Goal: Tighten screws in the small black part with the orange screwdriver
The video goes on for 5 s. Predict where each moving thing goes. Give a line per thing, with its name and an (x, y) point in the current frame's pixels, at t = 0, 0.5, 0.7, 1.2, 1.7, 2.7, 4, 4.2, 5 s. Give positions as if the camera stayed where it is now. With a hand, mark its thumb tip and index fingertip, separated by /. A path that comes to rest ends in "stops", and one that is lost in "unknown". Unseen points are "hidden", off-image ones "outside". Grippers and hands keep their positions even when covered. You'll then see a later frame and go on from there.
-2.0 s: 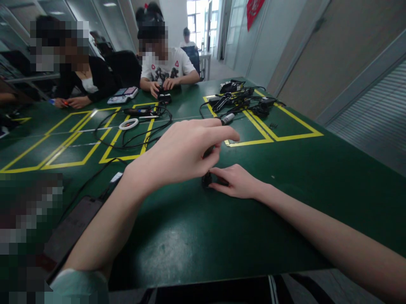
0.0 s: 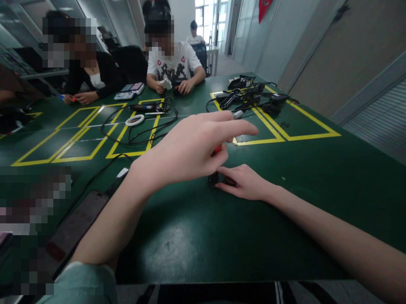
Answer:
orange and black screwdriver: (217, 150) (215, 150) (217, 151) (217, 150) (218, 148) (217, 143) (216, 144) (217, 144) (214, 138)
left hand: (220, 145)/(248, 141) (221, 143)/(243, 141) (223, 146)/(246, 141) (225, 146)/(250, 139) (225, 146)/(248, 138) (221, 139)/(248, 127) (225, 144)/(247, 137) (227, 143)/(247, 140) (225, 139)/(236, 140)

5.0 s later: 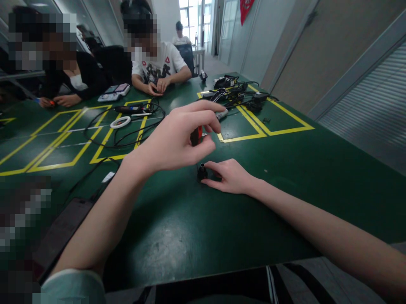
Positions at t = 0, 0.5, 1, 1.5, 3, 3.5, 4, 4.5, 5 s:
left hand: (207, 137)/(218, 137) (207, 135)/(228, 124) (202, 141)/(223, 137) (206, 139)/(216, 136) (206, 141)/(222, 145) (201, 143)/(224, 144) (202, 145)/(233, 135) (202, 139)/(226, 136) (202, 139)/(226, 131)

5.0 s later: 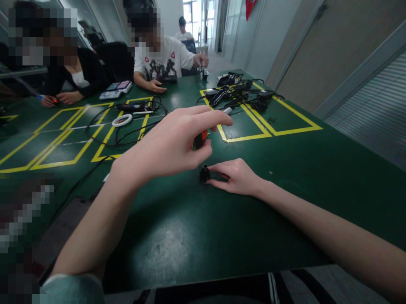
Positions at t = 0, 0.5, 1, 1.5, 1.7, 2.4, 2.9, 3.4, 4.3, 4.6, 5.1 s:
orange and black screwdriver: (200, 140) (198, 142) (199, 140) (202, 143) (203, 144) (203, 150) (202, 149) (204, 148) (200, 140) (207, 145) (204, 131)
left hand: (206, 139)/(231, 131) (205, 140)/(222, 139) (212, 140)/(220, 132) (205, 139)/(219, 141) (208, 141)/(222, 142) (207, 146)/(225, 142) (206, 146)/(225, 141) (207, 145)/(228, 144) (212, 132)/(231, 136) (222, 134)/(236, 138) (236, 122)/(234, 126)

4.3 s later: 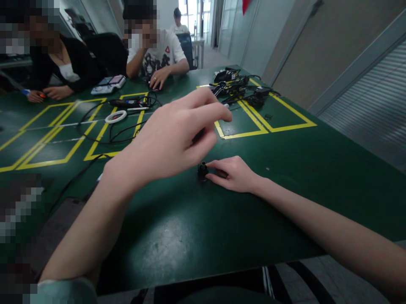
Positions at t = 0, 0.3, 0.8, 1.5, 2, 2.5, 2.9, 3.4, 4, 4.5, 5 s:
orange and black screwdriver: (199, 137) (205, 142) (203, 127) (199, 127) (194, 140) (195, 140) (192, 139) (197, 141) (196, 145) (193, 142) (197, 153)
left hand: (211, 129)/(230, 132) (221, 130)/(235, 134) (235, 118)/(233, 122) (218, 123)/(208, 107) (193, 145)/(204, 154) (196, 158)/(201, 149) (197, 160)/(190, 148) (199, 162)/(193, 150) (200, 164)/(195, 152) (201, 162)/(200, 160) (205, 167)/(195, 166)

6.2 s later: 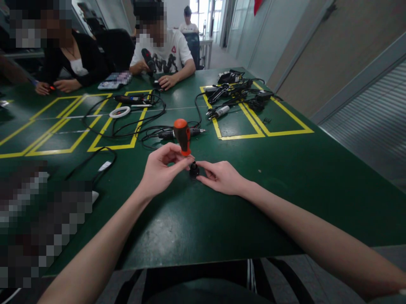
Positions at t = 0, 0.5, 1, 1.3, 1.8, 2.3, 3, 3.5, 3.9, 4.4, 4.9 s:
left hand: (196, 160)/(187, 157) (193, 156)/(191, 157) (195, 156)/(188, 152) (193, 154)/(190, 144) (195, 157)/(188, 145) (195, 158)/(186, 147) (193, 157)/(189, 149) (195, 158)/(189, 151) (196, 160)/(186, 150) (193, 158)/(192, 148) (195, 158)/(183, 149)

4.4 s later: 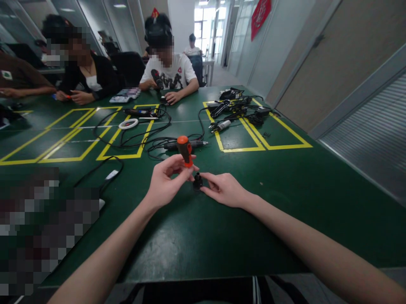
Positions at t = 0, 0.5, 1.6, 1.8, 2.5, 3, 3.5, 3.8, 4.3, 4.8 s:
left hand: (198, 169)/(196, 160) (200, 169)/(189, 160) (197, 169)/(190, 159) (198, 169)/(188, 159) (199, 170)/(188, 159) (198, 169)/(192, 161) stops

